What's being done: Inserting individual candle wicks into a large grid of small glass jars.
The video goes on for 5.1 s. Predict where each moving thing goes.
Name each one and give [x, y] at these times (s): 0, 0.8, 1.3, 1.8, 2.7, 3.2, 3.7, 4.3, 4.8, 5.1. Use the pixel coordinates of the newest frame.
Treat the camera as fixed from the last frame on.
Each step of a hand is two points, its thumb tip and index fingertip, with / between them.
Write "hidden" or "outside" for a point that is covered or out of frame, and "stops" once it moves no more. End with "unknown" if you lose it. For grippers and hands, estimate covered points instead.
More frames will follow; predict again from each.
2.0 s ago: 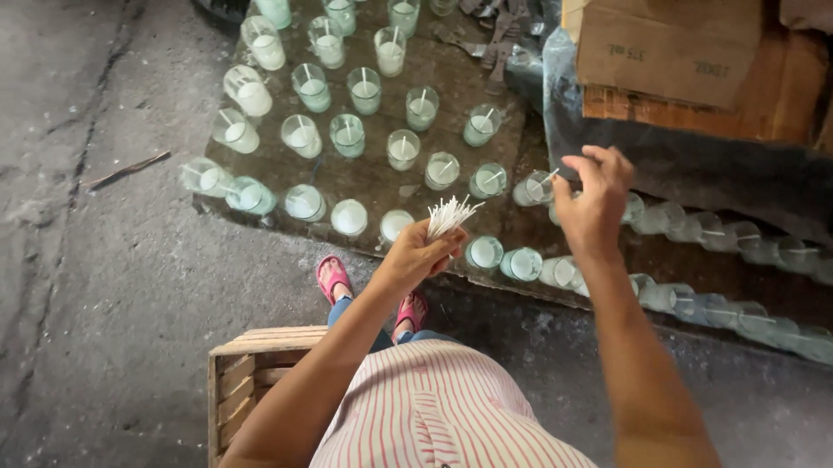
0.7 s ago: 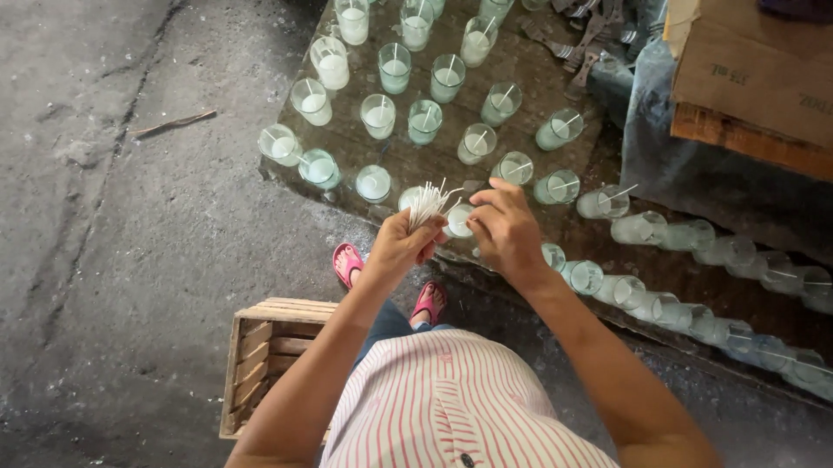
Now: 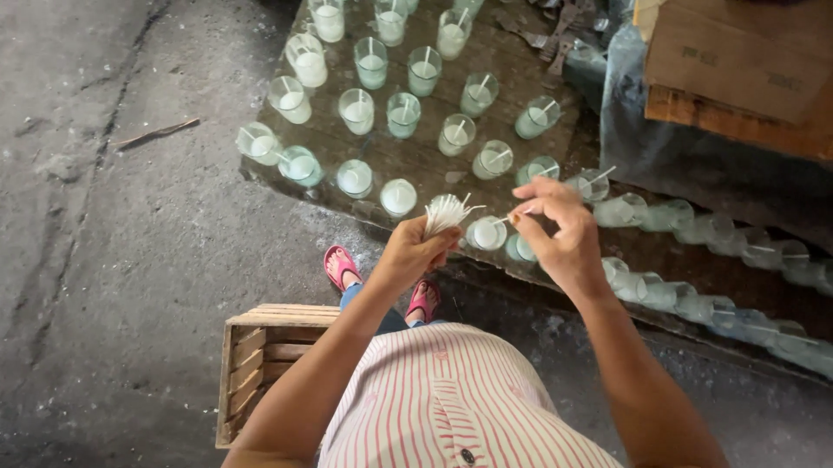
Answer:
bundle of white wicks: [444, 216] [477, 223] [505, 225] [503, 233] [560, 260] [549, 211] [568, 209] [611, 247] [601, 239] [610, 244]
white candle wick: hidden [506, 216] [565, 246] hidden hidden hidden hidden hidden hidden hidden
white candle wick: hidden hidden hidden hidden hidden hidden hidden [655, 263] [633, 287] [617, 282]
left hand: [460, 231]/[456, 243] [489, 241]/[483, 252] [515, 245]/[507, 255] [519, 249]/[508, 264] [564, 279]/[554, 289] [554, 232]/[549, 242] [574, 229]/[560, 241] [620, 266]/[613, 274] [615, 256]/[608, 267] [620, 262]/[614, 273]
right hand: [508, 220]/[510, 219] [502, 241]/[504, 231] [574, 246]/[575, 247] [535, 244]/[539, 245] [581, 277]/[583, 265] [591, 269]/[597, 270] [576, 264]/[583, 257] [633, 266]/[634, 260] [620, 274]/[624, 274] [606, 274]/[612, 272]

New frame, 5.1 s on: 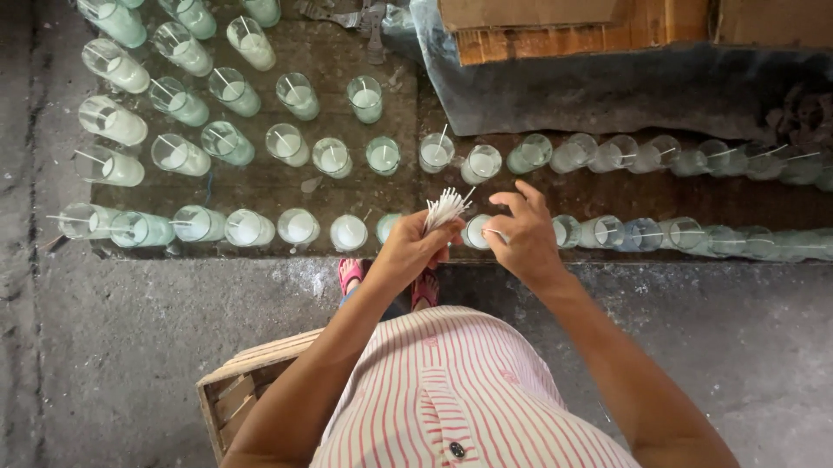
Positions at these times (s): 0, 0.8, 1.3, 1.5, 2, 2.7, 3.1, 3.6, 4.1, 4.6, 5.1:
bundle of white wicks: [445, 209] [485, 216] [503, 220] [490, 211] [497, 215] [511, 219] [512, 214] [497, 208] [445, 196] [446, 182] [483, 172]
white candle wick: hidden [562, 211] [541, 212] [551, 225] [530, 229] [505, 233] stops
white candle wick: hidden hidden hidden [529, 202] [540, 210] [583, 231] [539, 233] stops
white candle wick: hidden hidden hidden hidden hidden hidden hidden [514, 209] [494, 162] [484, 160] [484, 160]
left hand: [459, 224]/[460, 236] [496, 228]/[497, 239] [516, 235]/[516, 248] [503, 225]/[503, 236] [512, 229]/[511, 238] [518, 231]/[512, 246] [514, 229]/[512, 233] [498, 222]/[498, 228] [453, 212]/[458, 220] [456, 196]/[465, 202] [486, 195]/[494, 201]
right hand: [488, 230]/[489, 228] [555, 221]/[555, 218] [536, 233]/[539, 228] [565, 226]/[566, 226] [532, 236]/[533, 232] [583, 231]/[586, 230] [569, 233]/[572, 229] [503, 226]/[504, 217] [510, 157]/[513, 155] [492, 159]/[493, 151] [505, 185]/[509, 182]

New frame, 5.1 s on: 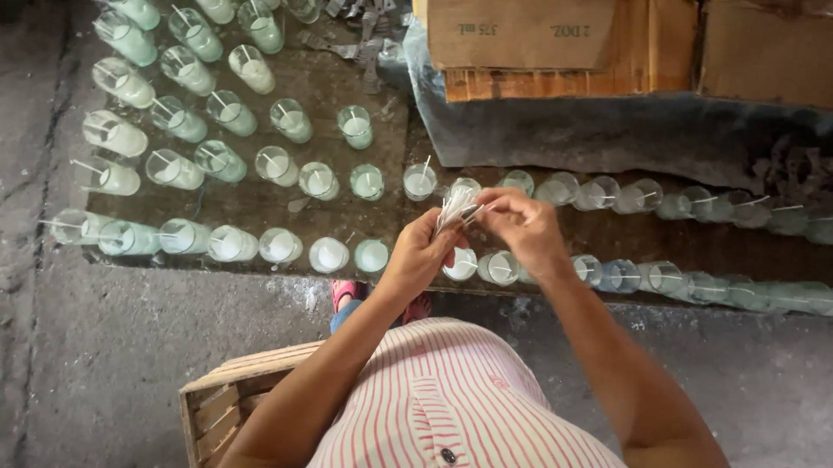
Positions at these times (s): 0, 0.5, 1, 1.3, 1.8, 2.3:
bundle of white wicks: [456, 207] [452, 219] [458, 225] [475, 239] [449, 222] [422, 215]
white candle wick: [475, 213] [520, 187] [519, 185] [519, 185] [519, 185] hidden
white candle wick: hidden hidden hidden [489, 237] [572, 197] hidden
left hand: [458, 229]/[465, 235] [461, 234]/[467, 243] [467, 240]/[474, 251] [482, 254]/[489, 264] [456, 240]/[459, 252] [424, 234]/[427, 235]
right hand: [478, 220]/[482, 218] [530, 181]/[535, 183] [484, 232]/[487, 218] [478, 250]/[485, 246] [586, 196]/[593, 200] [568, 186]/[573, 183]

